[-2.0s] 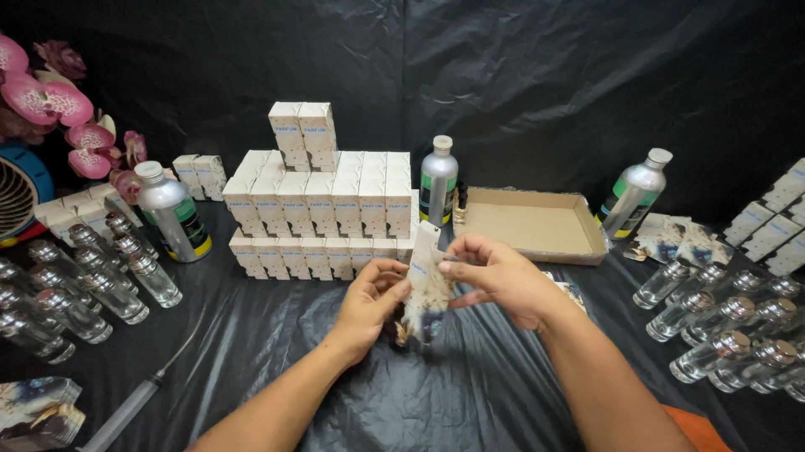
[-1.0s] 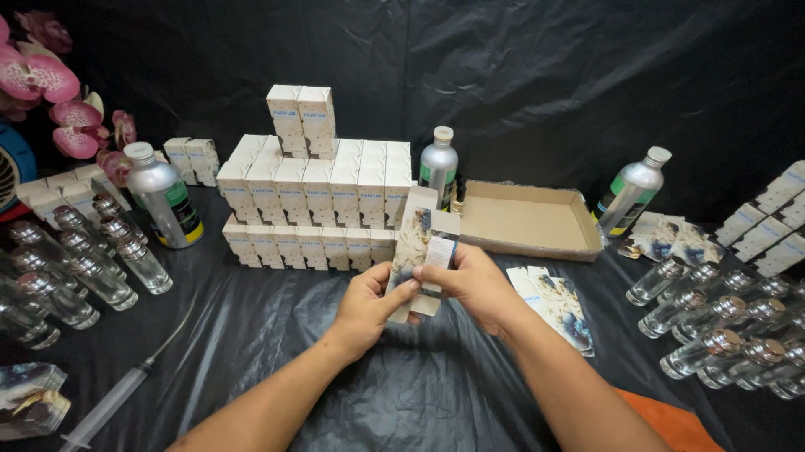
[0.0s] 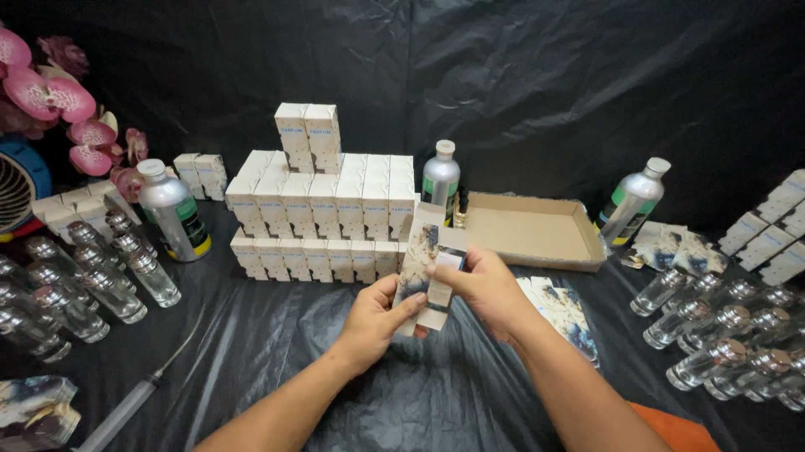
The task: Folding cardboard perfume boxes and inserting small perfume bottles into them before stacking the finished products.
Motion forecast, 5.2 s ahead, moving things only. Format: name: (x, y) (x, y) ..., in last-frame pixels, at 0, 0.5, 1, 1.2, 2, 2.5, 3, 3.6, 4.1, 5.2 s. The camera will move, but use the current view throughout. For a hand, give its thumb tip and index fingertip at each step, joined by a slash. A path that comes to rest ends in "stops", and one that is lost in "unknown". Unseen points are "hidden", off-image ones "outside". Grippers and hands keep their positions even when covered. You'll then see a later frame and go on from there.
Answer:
patterned cardboard perfume box: (429, 270) (431, 277) (429, 276) (426, 273) (409, 270) (402, 274) (402, 274) (401, 273) (410, 256) (422, 299)
left hand: (428, 293)/(425, 295) (426, 302)/(430, 300) (426, 303)/(429, 297) (423, 297)/(429, 290) (388, 265)/(380, 263) (424, 296)/(414, 292) (405, 272)/(395, 274) (382, 259)/(374, 258) (390, 262)/(378, 252) (418, 300)/(404, 256)
right hand: (416, 273)/(418, 262) (435, 269)/(429, 261) (432, 272)/(428, 262) (422, 287)/(415, 279) (436, 284)/(445, 249) (414, 300)/(419, 289) (412, 306)/(417, 294) (408, 304)/(413, 294) (430, 279)/(424, 274) (425, 282)/(418, 258)

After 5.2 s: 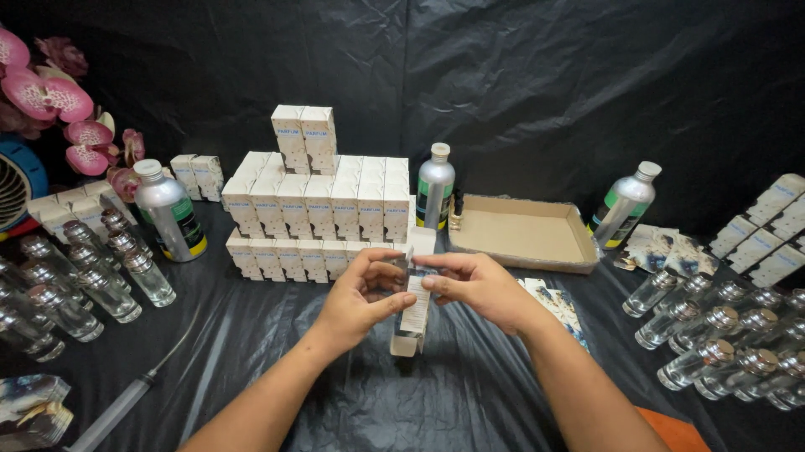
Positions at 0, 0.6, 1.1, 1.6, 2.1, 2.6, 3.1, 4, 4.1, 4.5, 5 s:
patterned cardboard perfume box: (415, 299) (425, 321) (428, 325) (427, 324) (428, 324) (425, 323) (425, 322) (424, 321) (424, 320) (419, 312) (415, 310)
left hand: (412, 299)/(398, 256) (424, 318)/(427, 282) (430, 323)/(431, 285) (426, 320)/(427, 282) (426, 321)/(428, 281) (425, 318)/(427, 276) (426, 318)/(428, 278) (426, 318)/(426, 278) (426, 316)/(426, 275) (419, 305)/(417, 266) (411, 298)/(404, 266)
right hand: (419, 282)/(411, 258) (434, 248)/(426, 247) (429, 266)/(431, 256) (428, 266)/(428, 254) (424, 265)/(427, 253) (427, 263)/(427, 251) (422, 264)/(423, 251) (424, 262)/(426, 251) (424, 261)/(424, 248) (429, 262)/(421, 254) (426, 271)/(417, 270)

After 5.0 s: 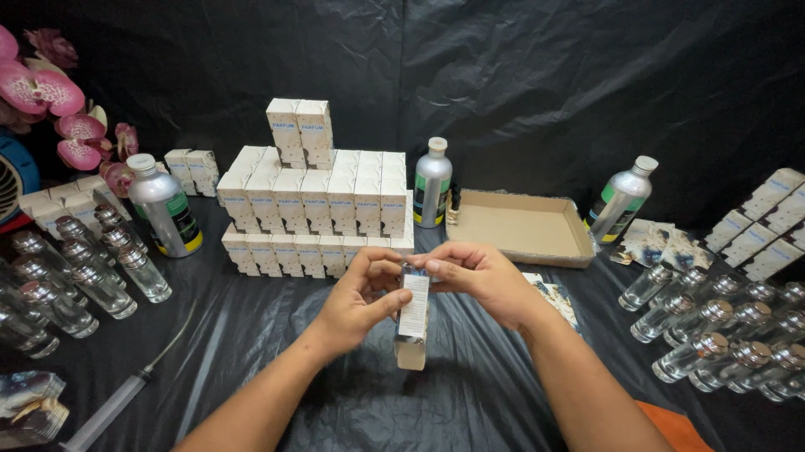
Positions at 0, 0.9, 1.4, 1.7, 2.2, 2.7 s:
patterned cardboard perfume box: (413, 305) (420, 279) (420, 292) (431, 310) stops
left hand: (408, 293)/(401, 261) (417, 312)/(399, 242) (419, 320)/(419, 263) (428, 333)/(428, 279) stops
right hand: (424, 266)/(414, 264) (430, 253)/(439, 227) (423, 264)/(427, 214) (424, 262)/(427, 245) (429, 257)/(425, 250) (425, 258)/(423, 254)

